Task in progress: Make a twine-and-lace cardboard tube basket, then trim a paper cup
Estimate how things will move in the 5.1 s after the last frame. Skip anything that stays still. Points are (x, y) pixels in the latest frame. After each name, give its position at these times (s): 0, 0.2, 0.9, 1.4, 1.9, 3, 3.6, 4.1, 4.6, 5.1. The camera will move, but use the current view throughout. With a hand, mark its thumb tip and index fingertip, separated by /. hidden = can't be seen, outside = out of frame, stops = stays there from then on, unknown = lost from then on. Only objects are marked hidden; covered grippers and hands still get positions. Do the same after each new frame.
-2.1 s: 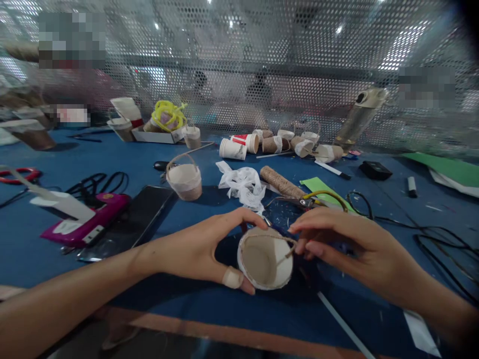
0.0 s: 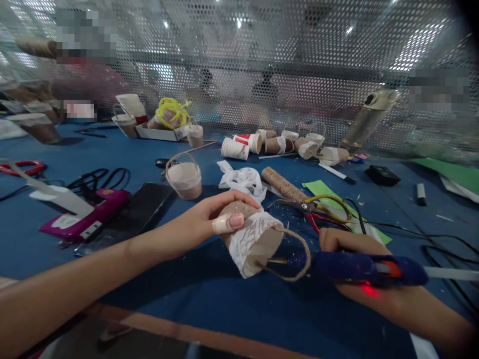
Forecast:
twine-and-lace basket with twine handle: (249, 238) (249, 235) (251, 228) (261, 240) (262, 240) (249, 231) (248, 230) (249, 232) (251, 236) (251, 238)
blue hot glue gun: (359, 269) (356, 267) (367, 243) (374, 242) (374, 245) (377, 261) (354, 283) (356, 288) stops
left hand: (248, 221)/(257, 211) (249, 219)/(255, 209) (243, 211)/(250, 204) (259, 229)/(258, 216) (260, 230)/(259, 215) (236, 213)/(249, 199) (237, 218)/(249, 198) (240, 223)/(251, 200) (244, 223)/(255, 203) (247, 225)/(257, 205)
right hand: (329, 275)/(342, 271) (327, 275)/(339, 272) (321, 245)/(313, 244) (318, 255)/(312, 244) (316, 255)/(315, 252) (329, 258)/(343, 264) (321, 276)/(339, 281) (325, 280)/(341, 283) (327, 280)/(345, 284) (327, 283)/(345, 285)

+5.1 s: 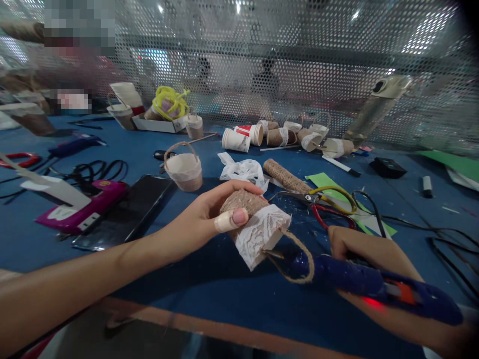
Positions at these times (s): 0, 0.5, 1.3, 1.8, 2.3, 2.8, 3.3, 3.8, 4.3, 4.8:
twine-and-lace basket with twine handle: (255, 228) (256, 229) (259, 232) (261, 235) (258, 232) (258, 233) (259, 234) stops
left hand: (251, 214)/(260, 196) (252, 215)/(262, 198) (256, 222)/(265, 199) (257, 226)/(267, 201) (255, 222)/(263, 197) (255, 223)/(264, 197) (258, 224)/(266, 199) (258, 225)/(265, 200) (263, 231)/(268, 206) (262, 231)/(267, 205)
right hand: (333, 275)/(352, 277) (331, 276)/(349, 276) (332, 280)/(351, 278) (330, 273)/(349, 273) (337, 275)/(354, 277) (335, 274)/(353, 275) (336, 275)/(352, 276) (340, 279)/(354, 278) (344, 285)/(353, 280) (347, 286)/(352, 277)

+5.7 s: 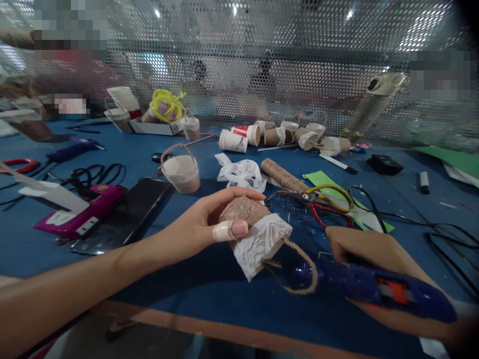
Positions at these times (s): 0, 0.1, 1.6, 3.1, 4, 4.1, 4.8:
twine-and-lace basket with twine handle: (254, 235) (255, 236) (257, 238) (256, 235) (263, 246) stops
blue hot glue gun: (362, 284) (361, 284) (350, 284) (358, 283) (367, 289) (368, 291) (382, 269)
left hand: (252, 229)/(263, 202) (253, 229)/(264, 202) (259, 233)/(264, 206) (254, 221)/(261, 203) (257, 277)/(273, 216) (258, 277)/(273, 216) (258, 233)/(266, 217)
right hand: (349, 283)/(357, 276) (347, 282)/(355, 274) (333, 263)/(334, 274) (347, 283)/(352, 276) (343, 293)/(358, 280) (341, 297)/(360, 283) (341, 268)/(361, 269)

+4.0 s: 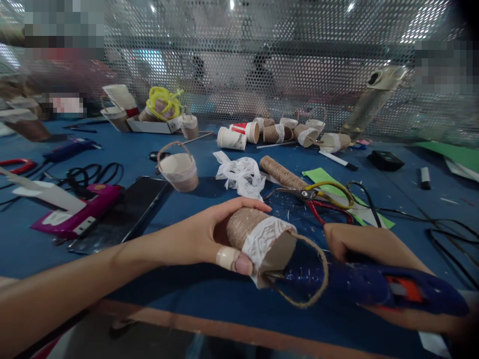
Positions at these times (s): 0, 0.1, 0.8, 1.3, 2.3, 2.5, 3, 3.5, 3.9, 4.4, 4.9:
twine-and-lace basket with twine handle: (260, 244) (262, 246) (259, 244) (257, 242) (252, 210) (252, 214) (252, 218) (254, 228) (240, 210) (254, 246) (260, 264)
blue hot glue gun: (367, 286) (368, 288) (382, 267) (380, 246) (394, 230) (396, 237) (394, 240) (390, 238) (358, 251) (309, 277) (309, 277)
left hand: (254, 275)/(271, 214) (255, 276)/(271, 214) (254, 231)/(264, 215) (249, 278)/(268, 219) (227, 194)/(252, 206) (231, 196)/(258, 202) (235, 192)/(262, 200) (239, 203)/(258, 208) (216, 214)/(241, 181) (230, 281)/(255, 210) (244, 311)/(271, 227)
right hand: (342, 290)/(357, 277) (340, 294)/(359, 280) (340, 266)/(360, 267) (337, 244)/(360, 250) (344, 229)/(363, 238) (343, 237)/(366, 242) (343, 242)/(367, 245) (336, 234)/(351, 241) (332, 245)/(326, 234) (325, 258)/(297, 243) (294, 254)/(301, 269)

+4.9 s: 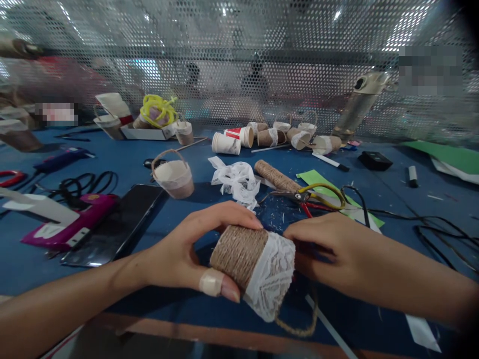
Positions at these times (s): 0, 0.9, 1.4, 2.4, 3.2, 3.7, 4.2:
twine-and-lace basket with twine handle: (254, 268) (254, 267) (254, 266) (250, 251) (256, 252) stops
left hand: (237, 317)/(262, 232) (236, 316)/(258, 230) (237, 316)/(259, 228) (224, 289)/(245, 211) (232, 276)/(244, 215) (233, 276)/(246, 220) (233, 280)/(244, 223)
right hand: (287, 257)/(294, 271) (288, 255)/(301, 272) (287, 252)/(305, 269) (291, 238)/(276, 218) (319, 347)/(310, 303) (322, 343)/(325, 345) (328, 343)/(328, 351)

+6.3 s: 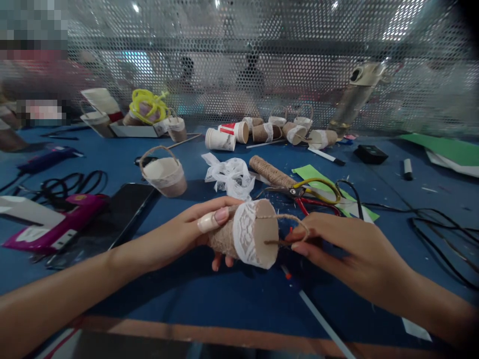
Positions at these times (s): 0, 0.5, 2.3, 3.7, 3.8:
twine-and-lace basket with twine handle: (243, 232) (243, 221) (236, 218) stops
blue hot glue gun: (288, 265) (288, 265) (353, 281) (356, 287) (356, 288)
left hand: (229, 211)/(251, 217) (229, 242)/(245, 201) (226, 235)/(235, 193) (227, 239)/(236, 195) (228, 239)/(237, 195)
right hand: (295, 246)/(292, 251) (305, 242)/(289, 235) (335, 251)/(341, 261) (345, 250)/(344, 265) (343, 256)/(343, 266)

